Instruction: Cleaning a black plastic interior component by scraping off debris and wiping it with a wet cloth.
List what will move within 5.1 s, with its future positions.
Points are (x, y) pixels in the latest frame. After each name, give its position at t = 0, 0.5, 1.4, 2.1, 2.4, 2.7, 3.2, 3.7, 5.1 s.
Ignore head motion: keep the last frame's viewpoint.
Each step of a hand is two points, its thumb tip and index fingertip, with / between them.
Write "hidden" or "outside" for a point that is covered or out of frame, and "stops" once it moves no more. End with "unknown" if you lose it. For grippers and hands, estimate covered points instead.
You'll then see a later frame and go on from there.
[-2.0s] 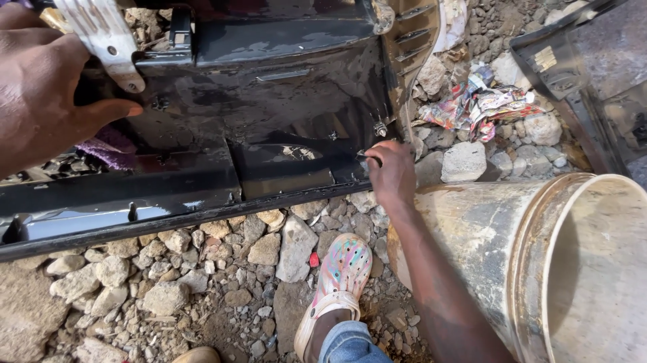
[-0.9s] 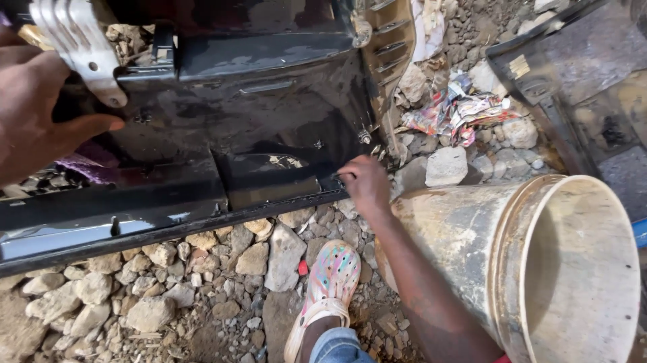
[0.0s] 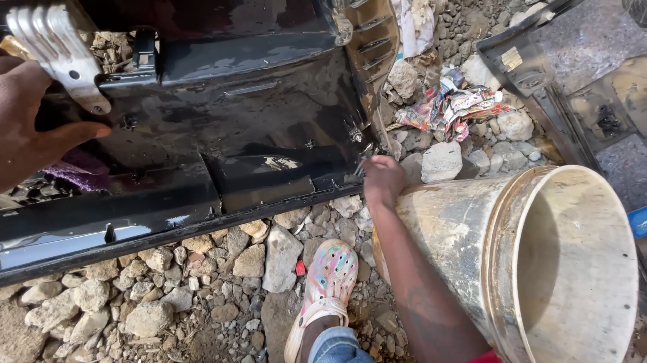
small dark folded sandpaper piece: (362, 164) (382, 160) (372, 152) (368, 138) (371, 162) (415, 188) (531, 251) (539, 97) hidden
left hand: (107, 132)/(92, 73) (111, 131)/(91, 88) (114, 126)/(90, 92) (113, 136)/(67, 81) (108, 135)/(48, 97) (107, 132)/(47, 102) (107, 125)/(44, 97) (102, 128)/(46, 106) (112, 126)/(52, 92)
right hand: (362, 163)/(365, 157) (382, 165)/(386, 160) (371, 155)/(376, 146) (366, 150)/(373, 131) (389, 164)/(391, 165) (442, 192)/(434, 172) (540, 229)/(530, 237) (547, 90)/(541, 61) unknown

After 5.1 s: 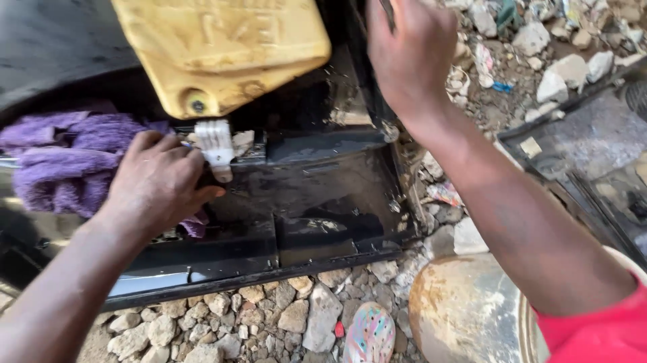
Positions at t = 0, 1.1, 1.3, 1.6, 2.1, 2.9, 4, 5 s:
small dark folded sandpaper piece: hidden (378, 32) (371, 31) (383, 92) (440, 116) (419, 158) (425, 128) (401, 122)

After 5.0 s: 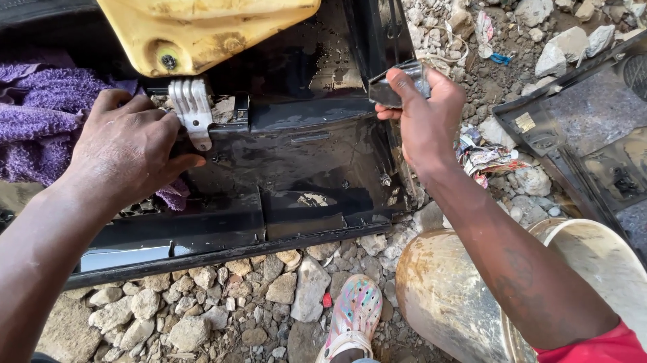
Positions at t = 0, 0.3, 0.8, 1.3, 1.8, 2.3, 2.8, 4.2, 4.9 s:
small dark folded sandpaper piece: (396, 87) (394, 92) (406, 88) (419, 108) (408, 95) (427, 91) (424, 102) (436, 102) (415, 103)
right hand: (390, 69)/(419, 76) (394, 71)/(398, 78) (400, 81)/(406, 81) (415, 94)/(443, 95) (407, 84)/(441, 81) (416, 79)/(430, 82) (426, 91)/(423, 83) (420, 87)/(427, 88) (417, 91)/(423, 87)

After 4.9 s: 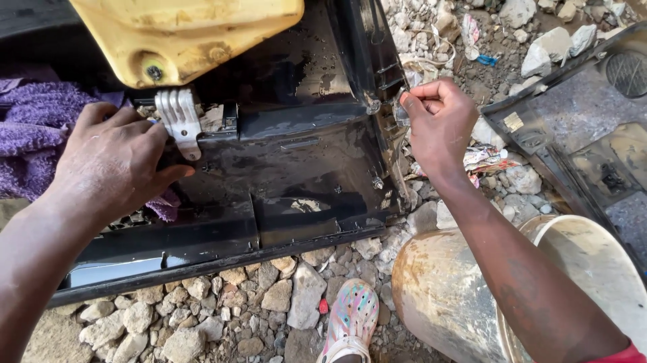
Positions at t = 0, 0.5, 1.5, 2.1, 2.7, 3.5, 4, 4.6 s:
small dark folded sandpaper piece: (402, 107) (445, 120) (399, 108) (395, 116) (381, 139) (366, 101) (364, 103) (374, 132)
right hand: (404, 95)/(410, 91) (453, 111)/(450, 110) (392, 98)/(401, 94) (389, 103)/(397, 105) (377, 128)/(384, 124) (369, 94)/(396, 76) (370, 96)/(388, 84) (393, 130)/(394, 128)

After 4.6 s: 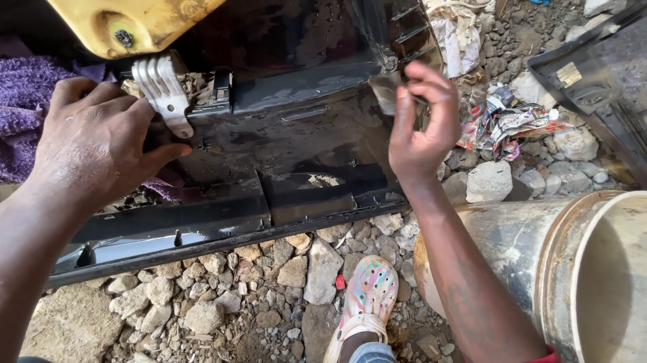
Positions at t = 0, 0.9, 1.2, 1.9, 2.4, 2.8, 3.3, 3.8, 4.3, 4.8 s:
small dark folded sandpaper piece: (388, 93) (424, 62) (426, 64) (405, 43) (406, 50) (414, 45) (409, 44) (417, 68) (423, 59) (430, 61)
right hand: (412, 89)/(413, 87) (399, 46)/(409, 39) (401, 49)/(414, 42) (404, 19)/(414, 17) (400, 23)/(412, 24) (409, 15)/(418, 20) (406, 22)/(416, 25) (423, 47)/(434, 45) (421, 35)/(439, 38) (431, 36)/(443, 44)

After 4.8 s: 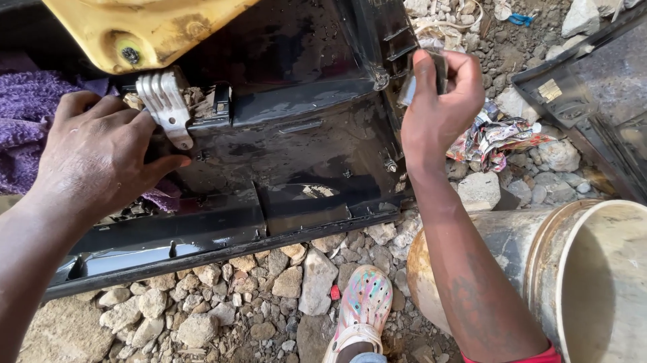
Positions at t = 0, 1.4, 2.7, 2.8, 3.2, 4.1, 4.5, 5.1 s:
small dark folded sandpaper piece: (421, 79) (435, 84) (391, 113) (411, 110) (403, 96) (384, 106) (405, 99) (409, 102)
right hand: (422, 55)/(433, 63) (420, 61)/(427, 60) (400, 94)/(406, 90) (418, 96)/(428, 94) (407, 77)/(419, 76) (404, 79)/(404, 82) (403, 80)/(416, 80) (410, 81)/(432, 73)

